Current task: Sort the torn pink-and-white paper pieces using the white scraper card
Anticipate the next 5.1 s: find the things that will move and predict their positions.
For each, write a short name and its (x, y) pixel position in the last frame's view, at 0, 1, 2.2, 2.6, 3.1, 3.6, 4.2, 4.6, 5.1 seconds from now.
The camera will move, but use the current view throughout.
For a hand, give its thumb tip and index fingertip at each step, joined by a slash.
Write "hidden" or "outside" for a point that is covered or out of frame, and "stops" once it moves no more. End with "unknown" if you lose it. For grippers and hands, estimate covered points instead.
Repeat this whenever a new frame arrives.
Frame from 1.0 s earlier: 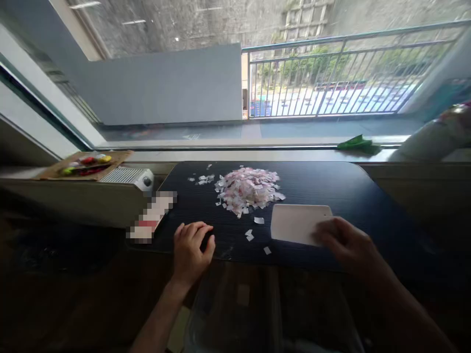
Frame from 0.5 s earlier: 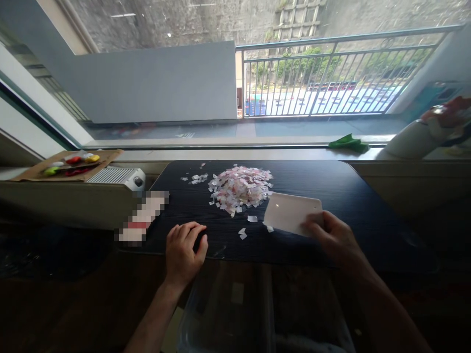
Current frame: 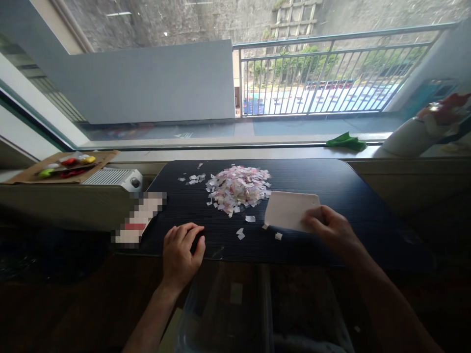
white scraper card: (292, 211) (328, 239) (280, 209) (277, 213) (275, 226) (276, 233) (266, 225) (290, 223) (309, 228)
square paper scrap: (250, 219) (250, 219) (249, 218) (248, 240) (248, 256) (248, 256) (257, 249) (274, 248) (290, 249)
small pale paper scrap: (278, 236) (300, 263) hidden hidden hidden hidden hidden hidden hidden
right hand: (307, 219)/(307, 220) (344, 244)/(344, 246) (292, 218)/(297, 221) (288, 221)/(290, 222) (285, 235)/(287, 235) (288, 240)/(289, 240) (281, 229)/(283, 233) (299, 226)/(297, 226) (319, 231)/(316, 229)

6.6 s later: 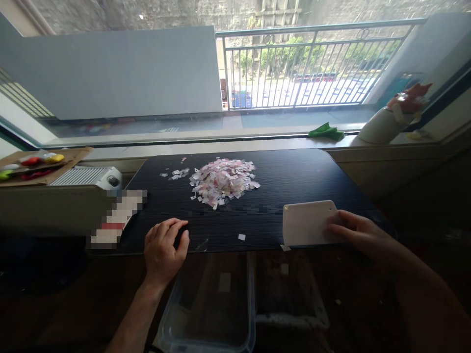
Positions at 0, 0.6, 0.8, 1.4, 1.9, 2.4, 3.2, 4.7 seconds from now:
white scraper card: (311, 224) (294, 218) (308, 217) (311, 224) (303, 222) (279, 211) (247, 191) (251, 203)
small white paper scrap: (241, 237) (269, 241) (281, 241) (282, 244) (275, 249) hidden hidden hidden
right hand: (324, 226)/(325, 226) (307, 221)/(309, 223) (321, 223)/(323, 224) (322, 227)/(326, 228) (314, 224)/(314, 224) (291, 215)/(291, 216) (259, 194)/(259, 196) (262, 209)/(263, 212)

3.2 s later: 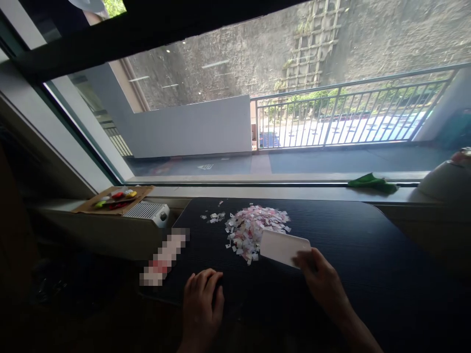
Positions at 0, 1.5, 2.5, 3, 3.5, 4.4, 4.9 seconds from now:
white scraper card: (285, 248) (289, 265) (302, 271) (354, 295) (367, 304) (371, 294) (369, 293)
folded paper scrap: hidden (250, 281) (278, 283) (320, 313) (331, 327) (314, 299) (335, 321)
left hand: (218, 286)/(223, 274) (219, 286)/(223, 274) (219, 286)/(223, 273) (223, 307)/(226, 284) (232, 315)/(234, 292) (316, 297)/(317, 300) (297, 305)/(302, 298)
right hand: (299, 256)/(299, 257) (304, 277)/(305, 279) (323, 281)/(322, 282) (382, 306)/(380, 307) (392, 315)/(387, 312) (396, 309)/(387, 302) (395, 309)/(386, 302)

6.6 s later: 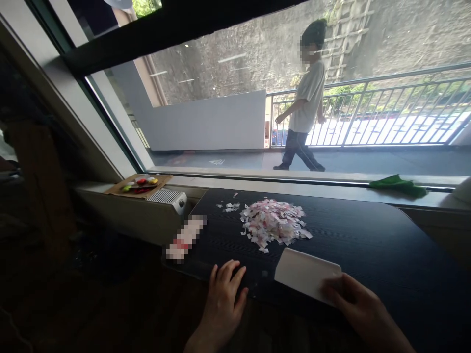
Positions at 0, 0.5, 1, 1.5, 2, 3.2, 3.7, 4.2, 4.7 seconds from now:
white scraper card: (308, 275) (292, 267) (281, 269) (290, 283) (298, 287) (292, 247) (297, 253) (314, 257) (320, 272)
jagged paper scrap: hidden hidden hidden hidden hidden hidden (272, 265) (285, 274) (303, 284)
left hand: (240, 288)/(247, 269) (239, 288)/(246, 268) (234, 298)/(247, 271) (235, 299)/(246, 272) (236, 298)/(246, 272) (233, 299)/(246, 271) (234, 299)/(246, 272) stops
right hand: (324, 287)/(324, 292) (306, 276)/(306, 278) (297, 278)/(299, 281) (308, 291)/(308, 295) (314, 297)/(316, 303) (308, 259)/(310, 263) (311, 260)/(315, 265) (329, 267)/(330, 271) (345, 285)/(346, 291)

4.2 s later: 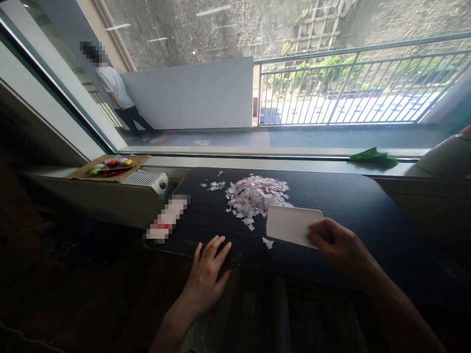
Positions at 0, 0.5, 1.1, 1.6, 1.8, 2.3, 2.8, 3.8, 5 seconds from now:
white scraper card: (294, 226) (299, 239) (341, 246) (336, 240) (310, 236) (309, 236) (332, 230) (325, 254) (345, 264)
jagged paper scrap: (268, 243) (284, 250) (311, 261) (320, 259) (320, 259) (320, 259) (320, 259) (333, 281) hidden
narrow paper scrap: hidden (271, 253) (284, 251) (284, 251) (284, 253) (286, 253) (292, 255) (294, 270) hidden
right hand: (308, 233)/(308, 236) (320, 247)/(321, 252) (358, 253)/(356, 255) (349, 247)/(350, 248) (329, 241)/(327, 240) (329, 240)/(327, 237) (347, 239)/(348, 237) (344, 262)/(343, 260) (365, 274)/(368, 277)

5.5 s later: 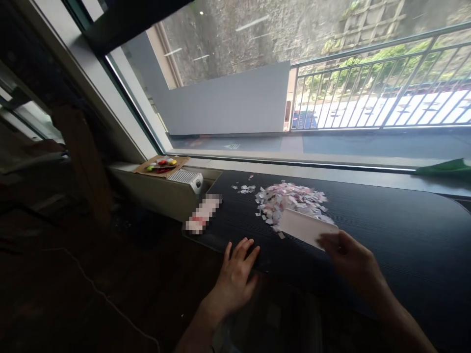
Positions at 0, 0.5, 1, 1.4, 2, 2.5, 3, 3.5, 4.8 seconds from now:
white scraper card: (308, 228) (308, 236) (322, 245) (317, 247) (318, 252) (336, 267) (356, 276) (430, 282) (366, 267)
square white paper scrap: hidden (273, 246) (273, 246) (273, 246) (281, 251) (295, 266) (311, 271) (354, 285) hidden
right hand: (322, 242)/(321, 242) (318, 250)/(318, 246) (335, 259)/(333, 257) (330, 260)/(329, 260) (337, 266)/(335, 267) (354, 282)/(353, 283) (388, 297)/(385, 298) (467, 304)/(457, 300) (393, 285)/(388, 288)

